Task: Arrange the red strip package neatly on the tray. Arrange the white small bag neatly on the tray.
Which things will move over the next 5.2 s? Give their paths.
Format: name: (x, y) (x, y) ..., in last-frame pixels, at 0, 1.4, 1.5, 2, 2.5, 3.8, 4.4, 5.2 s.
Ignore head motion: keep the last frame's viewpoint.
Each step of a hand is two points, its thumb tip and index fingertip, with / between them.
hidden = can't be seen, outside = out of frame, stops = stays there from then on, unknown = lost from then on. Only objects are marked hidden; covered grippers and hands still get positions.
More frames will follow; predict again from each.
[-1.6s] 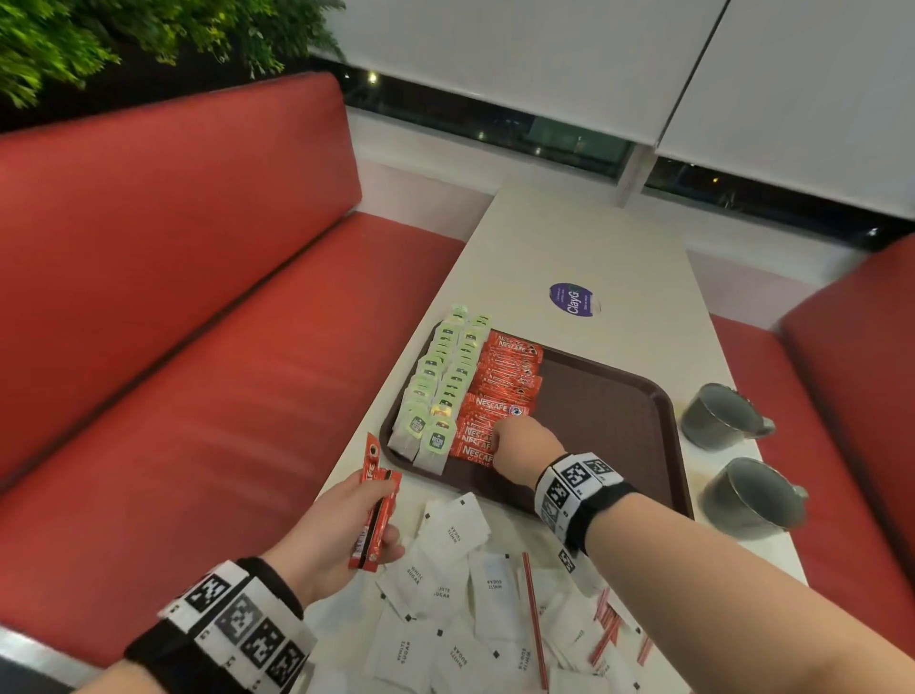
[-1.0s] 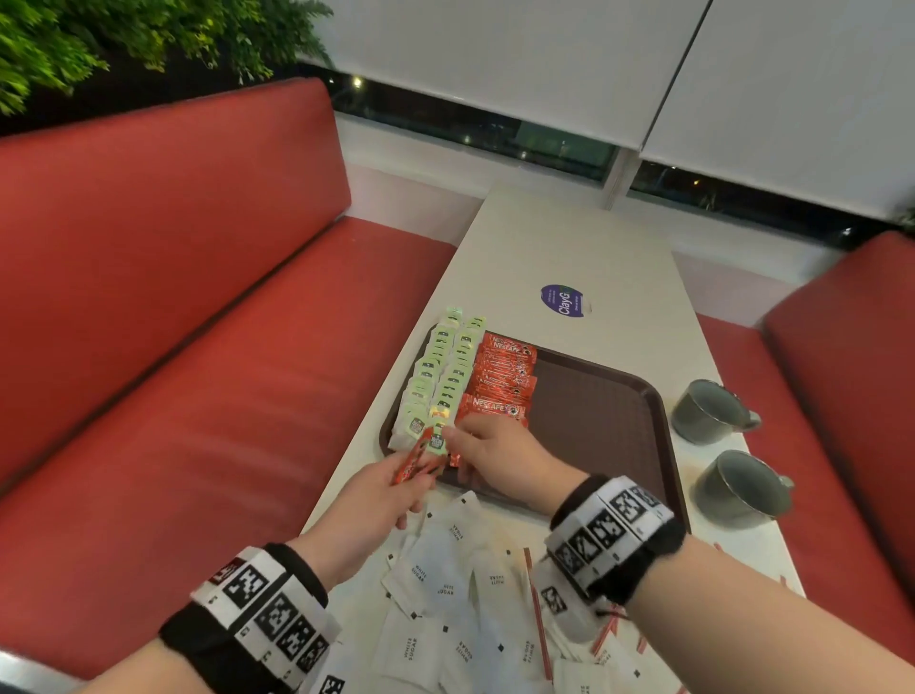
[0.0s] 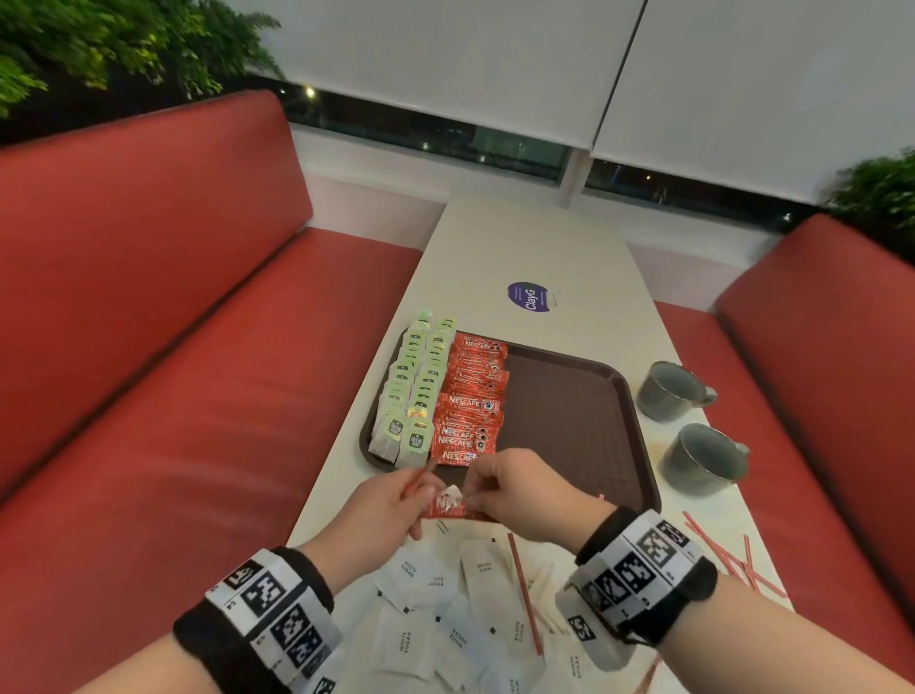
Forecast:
red Nescafe sachet: (450, 502) (438, 459) (458, 457) stops
red Nescafe sachet: (416, 481) (384, 482) (400, 495) (468, 482) (455, 468) (466, 471) stops
red stirrer stick: (525, 592) (525, 592) (525, 592) (525, 592) (525, 592) (520, 559) (515, 595) (517, 595)
left hand: (431, 483)/(445, 490) (388, 481)/(415, 489) (406, 490)/(430, 506) (437, 492)/(439, 485) (384, 503)/(396, 498) outside/(599, 629) (497, 638)/(510, 578) (527, 598)/(526, 557)
right hand: (466, 495)/(467, 502) (438, 441)/(445, 458) (430, 469)/(426, 454) (492, 481)/(485, 484) (471, 462)/(475, 469) (594, 635)/(592, 593) (570, 655)/(570, 573) (569, 588)/(577, 587)

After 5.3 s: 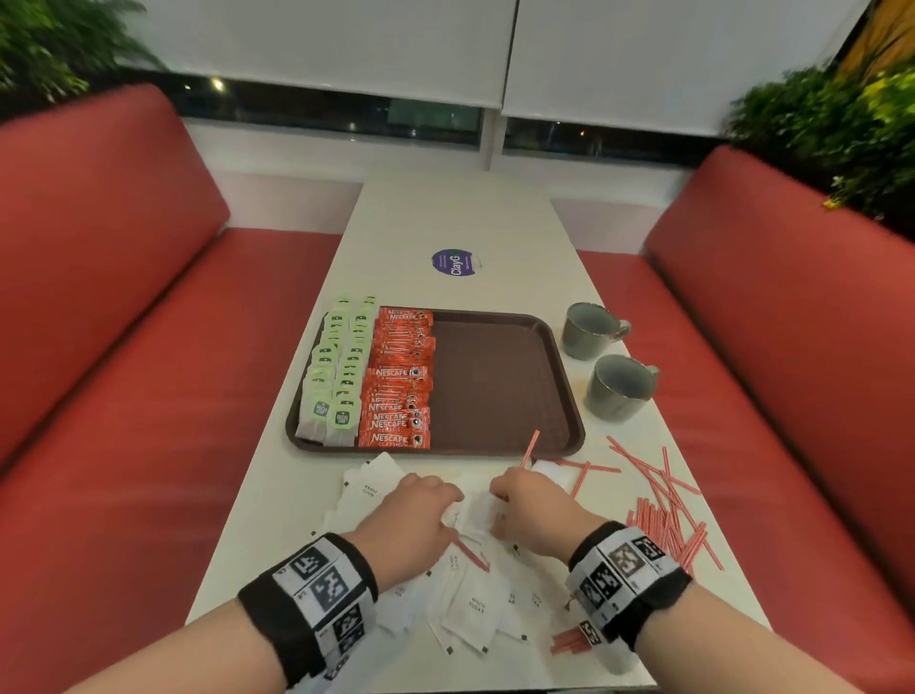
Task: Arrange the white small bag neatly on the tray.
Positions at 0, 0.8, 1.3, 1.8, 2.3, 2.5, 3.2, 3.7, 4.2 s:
white sugar packet: hidden (454, 474) (460, 411) (447, 401) (448, 426) (437, 434) (454, 366) (450, 297) (449, 317)
white sugar packet: (490, 512) (544, 438) (494, 421) (507, 391) (492, 421) (479, 427) (489, 381) (477, 302) (476, 311)
left hand: (460, 517)/(468, 483) (433, 467)/(449, 465) (461, 417)/(472, 422) (445, 417)/(448, 389) (446, 442)/(448, 409) (427, 452)/(441, 423) (453, 365)/(450, 357) (449, 277)/(450, 282) (441, 293)/(440, 297)
right hand: (506, 516)/(512, 516) (542, 437)/(533, 441) (493, 418)/(491, 414) (514, 421)/(483, 384) (479, 433)/(464, 408) (468, 427)/(456, 414) (472, 378)/(473, 374) (485, 301)/(479, 297) (488, 300)/(480, 300)

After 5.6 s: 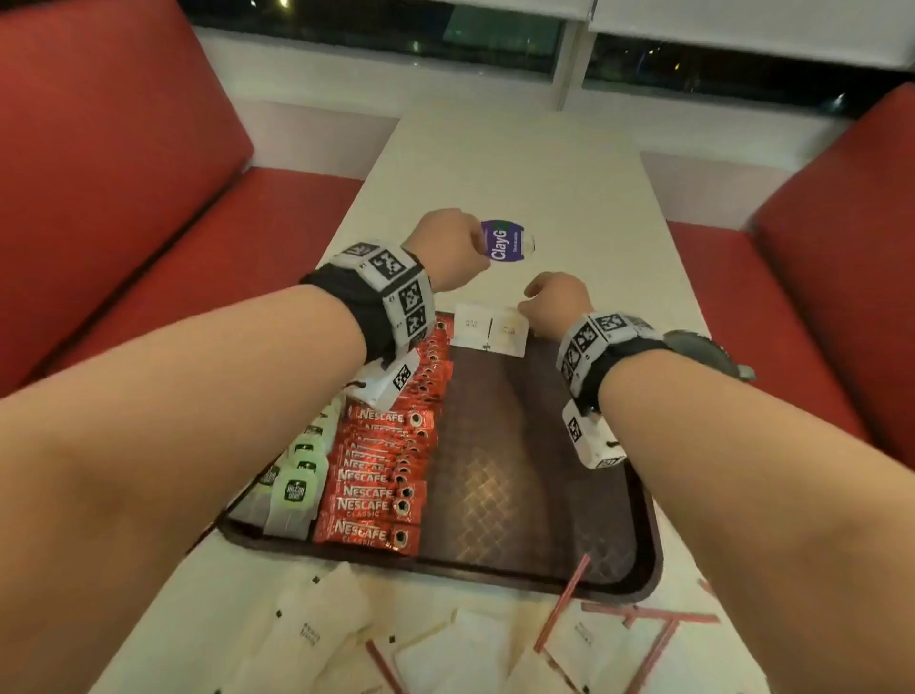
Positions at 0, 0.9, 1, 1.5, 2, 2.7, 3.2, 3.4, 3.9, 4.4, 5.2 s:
white sugar packet: (315, 622) (315, 622) (315, 622) (308, 601) (349, 582) (459, 554) (418, 589) (442, 561) (424, 539) (457, 333) (471, 335)
white sugar packet: hidden hidden hidden (386, 591) (445, 636) (500, 606) (492, 654) (483, 651) (511, 657) (531, 365) (507, 340)
left hand: (486, 252)/(478, 250) (308, 663)/(291, 597) (306, 665)/(294, 599) (287, 617)/(277, 615) (324, 605)/(329, 582) (431, 600)/(440, 571) (411, 559)/(420, 574) (412, 549)/(424, 550) (383, 503)/(396, 504) (442, 295)/(451, 298) (452, 300)/(451, 313)
right hand: (532, 302)/(529, 292) (347, 622)/(351, 600) (358, 602)/(348, 576) (399, 576)/(399, 585) (457, 668)/(448, 629) (503, 589)/(503, 603) (490, 628)/(466, 607) (486, 614)/(487, 644) (500, 661)/(520, 619) (551, 345)/(553, 352) (526, 321)/(520, 321)

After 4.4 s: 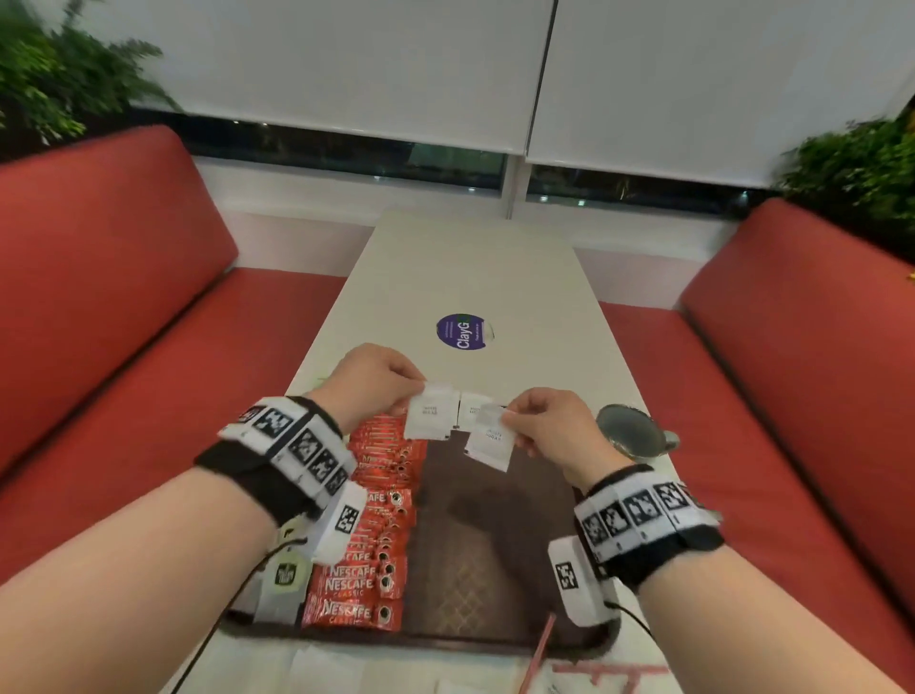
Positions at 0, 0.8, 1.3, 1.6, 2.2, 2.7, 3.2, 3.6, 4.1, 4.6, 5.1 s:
white sugar packet: (492, 436) (474, 416) stops
white sugar packet: hidden hidden hidden hidden hidden hidden hidden hidden (331, 679) outside (330, 690)
left hand: (417, 383)/(424, 385) (425, 383)/(424, 395) (423, 381)/(421, 391) (432, 363)/(429, 362) outside/(229, 681) outside outside/(201, 688) outside/(201, 670) outside outside/(217, 650) outside
right hand: (507, 419)/(508, 425) (489, 398)/(484, 398) (486, 393)/(485, 393) (487, 391)/(488, 382) outside (311, 691)/(290, 659) (330, 663)/(311, 649) (315, 690)/(310, 671) (339, 674)/(332, 668) (330, 649)/(328, 657) (358, 658)/(356, 639)

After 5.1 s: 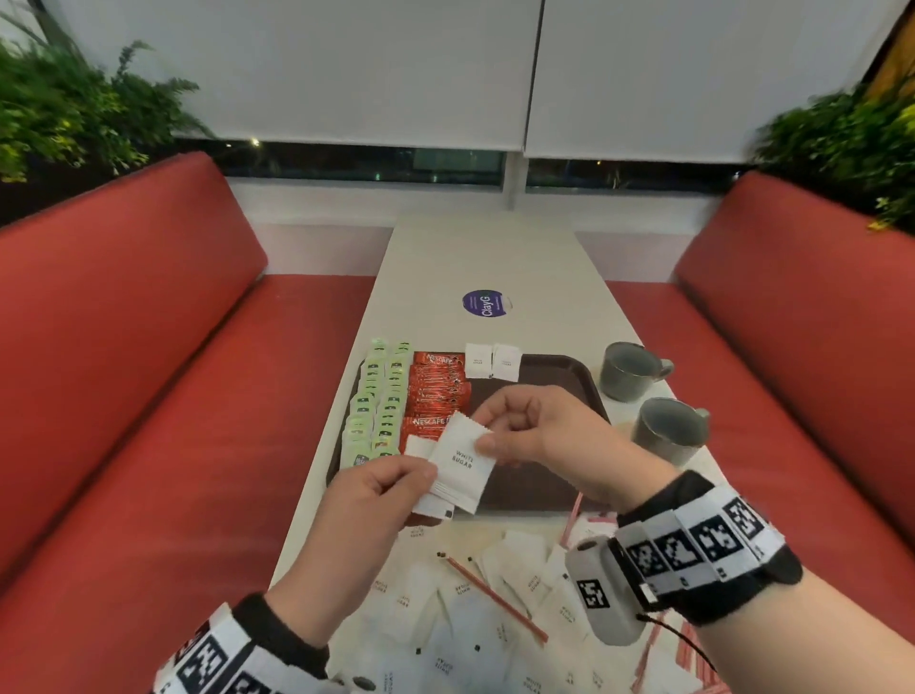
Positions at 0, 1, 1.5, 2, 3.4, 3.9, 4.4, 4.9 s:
white sugar packet: (427, 479) (486, 355) (488, 358) (491, 358) hidden hidden hidden (479, 368)
white sugar packet: (462, 461) (515, 355) (508, 357) (507, 357) hidden hidden hidden (506, 365)
left hand: (433, 471)/(451, 483) (472, 352)/(476, 340) (471, 350)/(476, 344) (477, 355)/(475, 349) unknown
right hand: (475, 444)/(474, 434) (517, 358)/(523, 351) (514, 356)/(520, 348) (512, 356)/(516, 346) unknown

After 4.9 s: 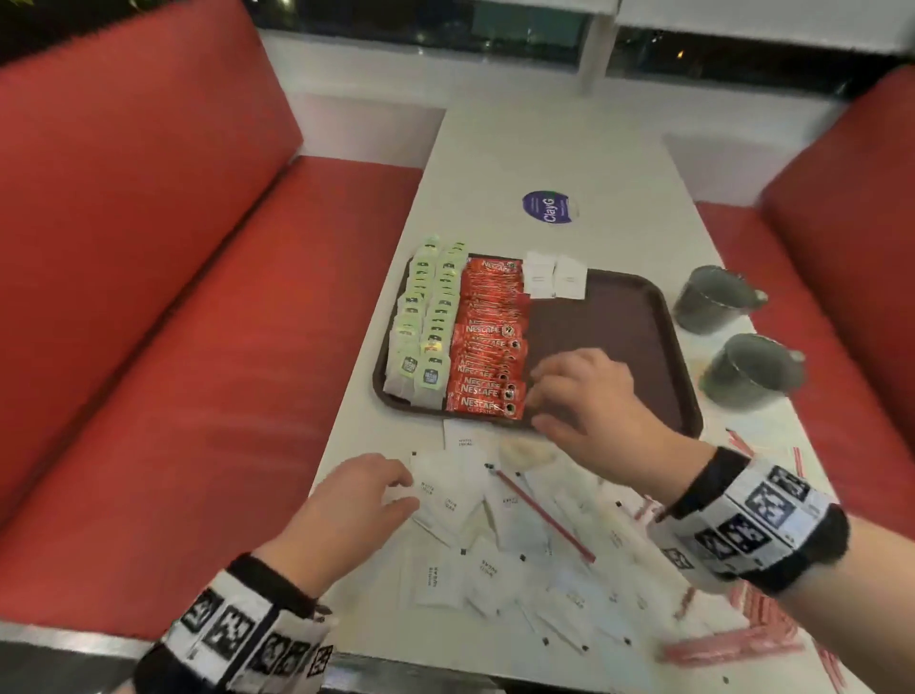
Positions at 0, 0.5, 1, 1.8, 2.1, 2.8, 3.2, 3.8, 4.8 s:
white sugar packet: (445, 504) (445, 504) (452, 474) (576, 417) (574, 382) (562, 245) (550, 277) stops
white sugar packet: hidden hidden (517, 459) (609, 431) (663, 379) (603, 267) (584, 285) (572, 282) (569, 288)
left hand: (420, 492)/(416, 471) (444, 507)/(432, 451) (433, 444)/(454, 453) (599, 420)/(591, 427) (559, 417)/(574, 348) (547, 245)/(551, 238) (537, 264)/(534, 262) (532, 256)/(532, 254) (530, 263)/(530, 263)
right hand: (533, 417)/(525, 408) (491, 530)/(524, 526) (556, 467)/(546, 464) (620, 441)/(628, 407) (671, 383)/(669, 370) (610, 267)/(618, 265) (591, 285)/(596, 282) (577, 281)/(585, 280) (580, 292)/(583, 296)

